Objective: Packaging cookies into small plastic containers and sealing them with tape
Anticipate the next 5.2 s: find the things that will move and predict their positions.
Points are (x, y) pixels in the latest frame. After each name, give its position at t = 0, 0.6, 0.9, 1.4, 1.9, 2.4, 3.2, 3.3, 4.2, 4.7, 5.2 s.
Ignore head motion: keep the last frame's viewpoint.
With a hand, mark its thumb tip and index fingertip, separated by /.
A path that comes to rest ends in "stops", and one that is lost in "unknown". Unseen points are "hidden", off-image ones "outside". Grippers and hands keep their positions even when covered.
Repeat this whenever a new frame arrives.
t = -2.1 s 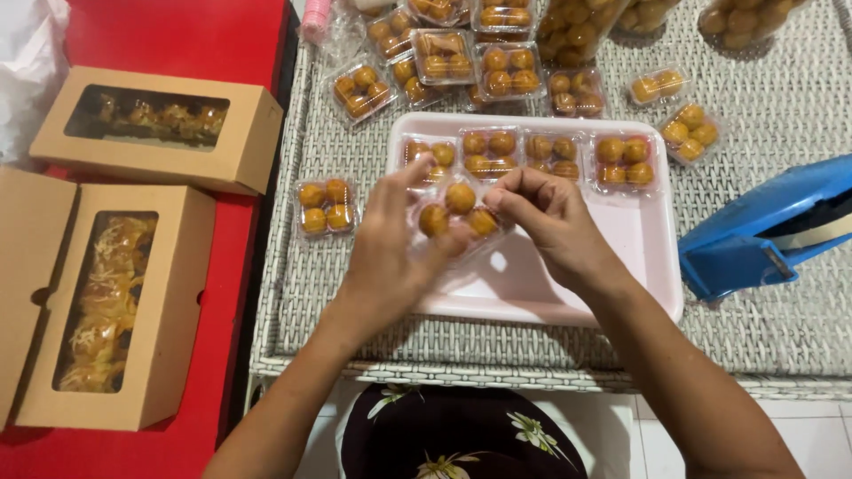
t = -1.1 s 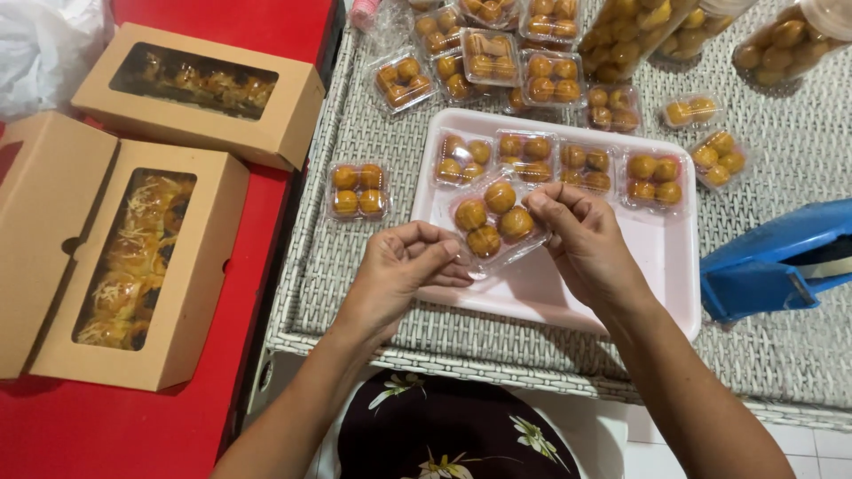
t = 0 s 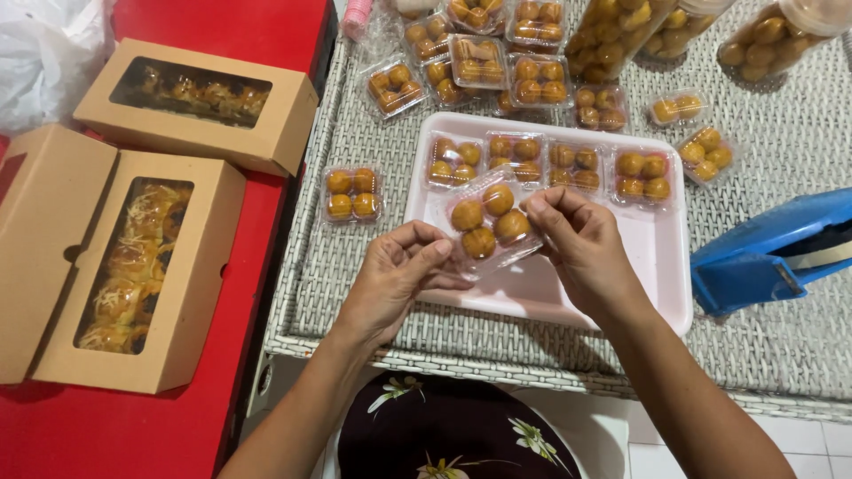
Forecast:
clear plastic container of four cookies: (489, 222) (459, 234) (459, 234) (476, 249) (493, 269) (461, 256) (451, 235) (450, 235) (457, 232) stops
clear plastic container of four cookies: (351, 194) (351, 194) (351, 194) (351, 194) (351, 194) (351, 194) (356, 195) (355, 194) (469, 264) (499, 271) (530, 274)
left hand: (449, 249)/(454, 247) (445, 242)/(430, 213) (448, 244)/(426, 213) (462, 257)/(452, 209) (487, 270)/(485, 215) (446, 267)/(435, 238) (369, 241)/(354, 150) (369, 235)/(356, 158) (458, 225)/(452, 221) (489, 228)/(481, 235) (506, 230)/(522, 231)
right hand: (531, 199)/(526, 211) (510, 227)/(506, 224) (505, 238)/(510, 215) (515, 230)/(516, 227) (507, 225)/(506, 230) (484, 242)/(483, 228) (468, 223)/(485, 209) (467, 225)/(486, 208) (489, 256)/(477, 223) (524, 261)/(511, 230) (563, 258)/(537, 229)

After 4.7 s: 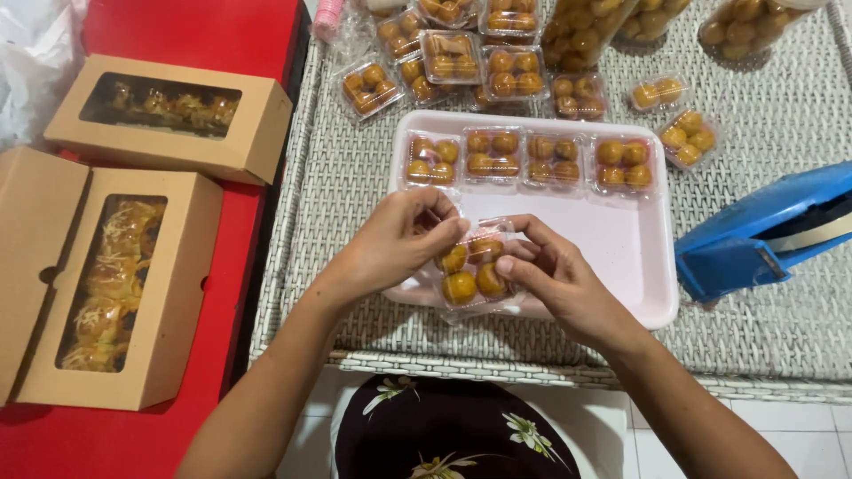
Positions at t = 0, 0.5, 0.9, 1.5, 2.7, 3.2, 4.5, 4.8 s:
clear plastic container of four cookies: (473, 271) (503, 273) (500, 274) (533, 264) (673, 325) (705, 329) (576, 243) (584, 241)
left hand: (461, 228)/(455, 235) (476, 230)/(495, 229) (480, 228)/(495, 228) (514, 246)/(525, 214) (695, 316)/(671, 296) (733, 329)/(706, 267) (591, 259)/(599, 216) (592, 261)/(606, 214)
right hand: (497, 260)/(484, 228) (536, 255)/(512, 226) (531, 255)/(506, 230) (554, 280)/(551, 246) (774, 270)/(747, 239) (756, 273)/(747, 266) (650, 246)/(623, 223) (646, 243)/(628, 230)

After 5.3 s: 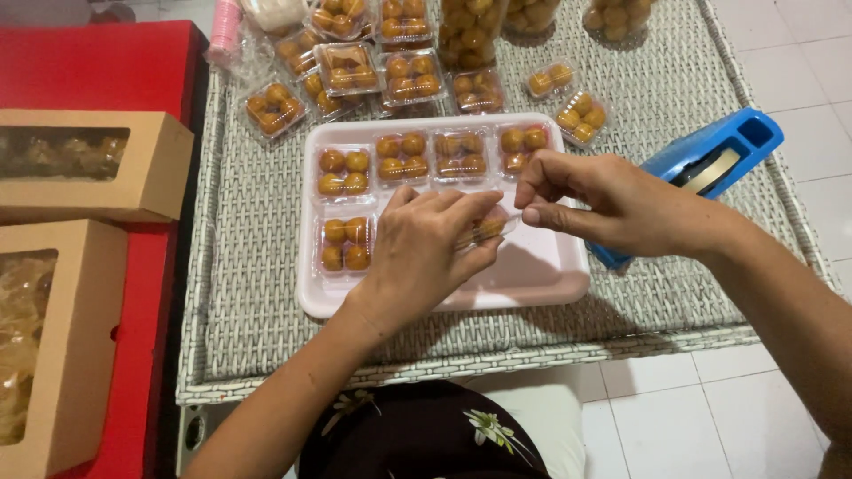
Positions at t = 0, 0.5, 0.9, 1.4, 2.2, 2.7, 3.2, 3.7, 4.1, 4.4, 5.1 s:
clear plastic container of four cookies: (475, 226) (475, 231) (478, 232) (472, 237) (476, 239) (482, 244) (494, 236) (502, 227) (516, 216) (515, 215) (512, 221)
strip of clear tape: (514, 213) (515, 211) (509, 210) (502, 224) (503, 227) (513, 230) (524, 237) (539, 226) (555, 210) (547, 215) (544, 211)
left hand: (493, 245)/(496, 199) (497, 248)/(502, 201) (502, 249)/(503, 211) (493, 257)/(491, 219) (512, 261)/(497, 224) (520, 255)/(504, 219) (526, 240)/(520, 239) (537, 246)/(534, 223) (544, 235)/(538, 210) stops
right hand: (526, 216)/(528, 217) (526, 207)/(520, 211) (515, 209)/(514, 213) (511, 222)/(515, 217) (510, 231)/(516, 212) (521, 236)/(524, 232) (531, 242)/(538, 244) (551, 231)/(532, 226) (569, 204)/(556, 221) (575, 194)/(560, 181) (545, 226)/(551, 206)

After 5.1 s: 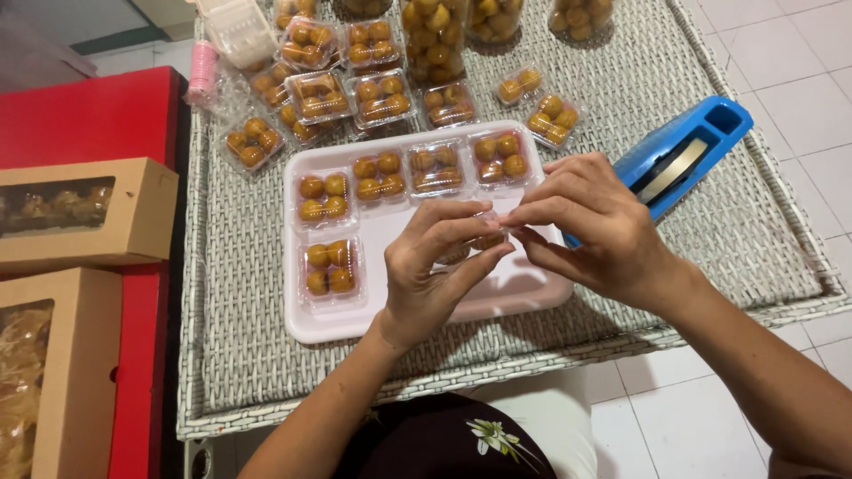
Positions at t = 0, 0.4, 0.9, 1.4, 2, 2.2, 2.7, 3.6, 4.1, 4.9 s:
clear plastic container of four cookies: (473, 237) (473, 239) (480, 234) (497, 221) (523, 212) (526, 212) (528, 219) (530, 215) (525, 211) (518, 206)
strip of clear tape: (503, 224) (507, 219) (520, 223) (545, 208) (561, 194) (562, 195) (555, 195) (549, 185) stops
left hand: (506, 251)/(491, 228) (505, 245)/(486, 205) (513, 239)/(505, 211) (513, 219)/(502, 191) (525, 203)/(512, 180) (528, 204)/(514, 182) (531, 207)/(530, 179) (521, 193)/(525, 181) (516, 185)/(516, 184) (494, 186)/(511, 180)
right hand: (508, 238)/(510, 218) (518, 228)/(521, 212) (534, 244)/(532, 201) (564, 206)/(566, 185) (581, 207)/(574, 189) (583, 205)/(574, 194) (574, 206)/(571, 197) (582, 207)/(579, 187) (578, 202)/(568, 184) (569, 193)/(577, 180)

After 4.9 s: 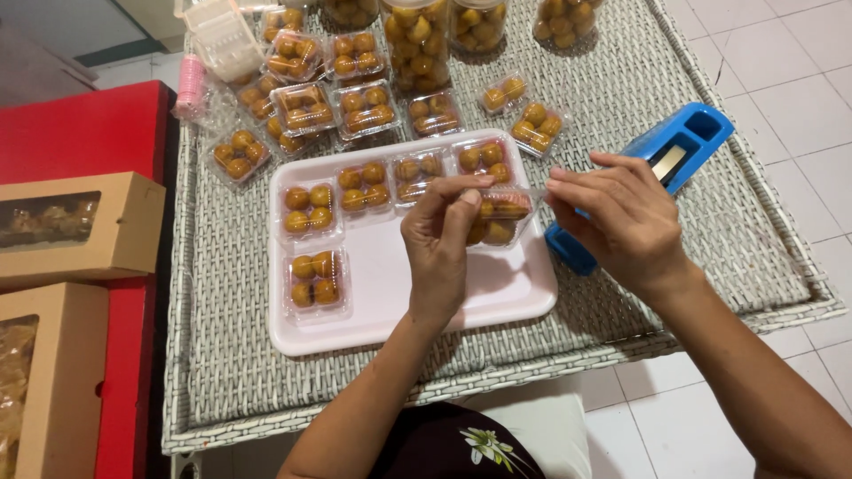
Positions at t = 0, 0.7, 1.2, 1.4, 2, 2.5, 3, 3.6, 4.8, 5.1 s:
clear plastic container of four cookies: (494, 216) (495, 215) (505, 216) (505, 214) (511, 217) (509, 223) (522, 214) (527, 218) (549, 218) (551, 225)
strip of clear tape: (522, 190) (529, 190) (536, 199) (529, 197) (532, 188) (525, 192) (550, 188) (553, 195) (575, 195) (578, 198)
left hand: (470, 196)/(486, 190) (469, 203)/(485, 194) (485, 210)/(498, 203) (487, 207)/(496, 201) (492, 208)/(511, 191) (541, 230)/(524, 185) (540, 212)/(544, 179) (548, 215)/(545, 188) (546, 192)/(553, 191) (546, 194)/(554, 191)
right hand: (546, 202)/(552, 189) (557, 203)/(558, 191) (553, 204)/(559, 198) (542, 204)/(541, 179) (544, 201)/(547, 194) (533, 209)/(520, 183) (558, 207)/(563, 178) (560, 207)/(561, 189) (594, 210)/(593, 186) (599, 210)/(602, 195)

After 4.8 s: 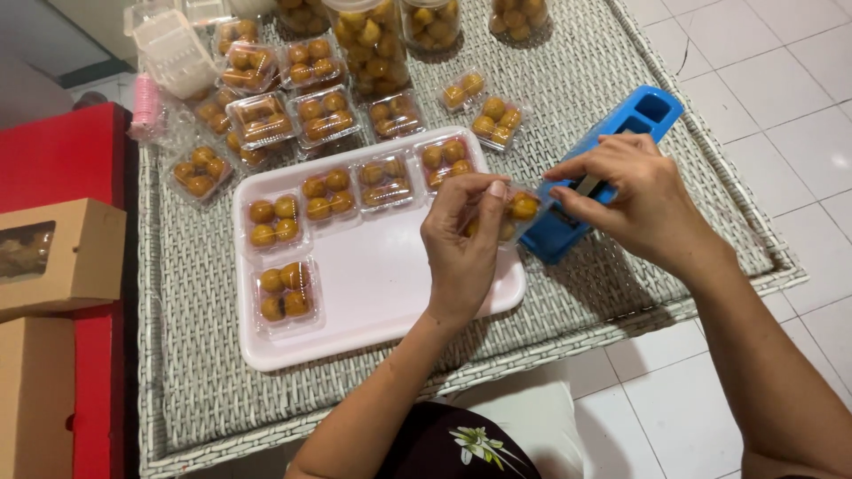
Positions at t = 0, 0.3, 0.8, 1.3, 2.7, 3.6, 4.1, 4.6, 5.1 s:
clear plastic container of four cookies: (503, 213) (506, 220) (490, 237) (490, 233) (495, 226) (494, 231) (495, 227) (489, 222) (495, 219)
strip of clear tape: (530, 188) (534, 191) (512, 205) (508, 203) (513, 199) (512, 202) (505, 198) (505, 191) (520, 190)
left hand: (497, 187)/(505, 186) (497, 189)/(506, 186) (468, 212)/(478, 205) (466, 206)/(476, 201) (469, 194)/(477, 189) (488, 210)/(491, 201) (482, 201)/(488, 190) stops
right hand: (552, 200)/(549, 177) (558, 200)/(560, 185) (536, 208)/(537, 194) (557, 228)/(538, 206) (537, 221)/(547, 213) (536, 220)/(539, 204) (540, 204)/(508, 190) (533, 198)/(519, 176) (547, 192)/(550, 184)

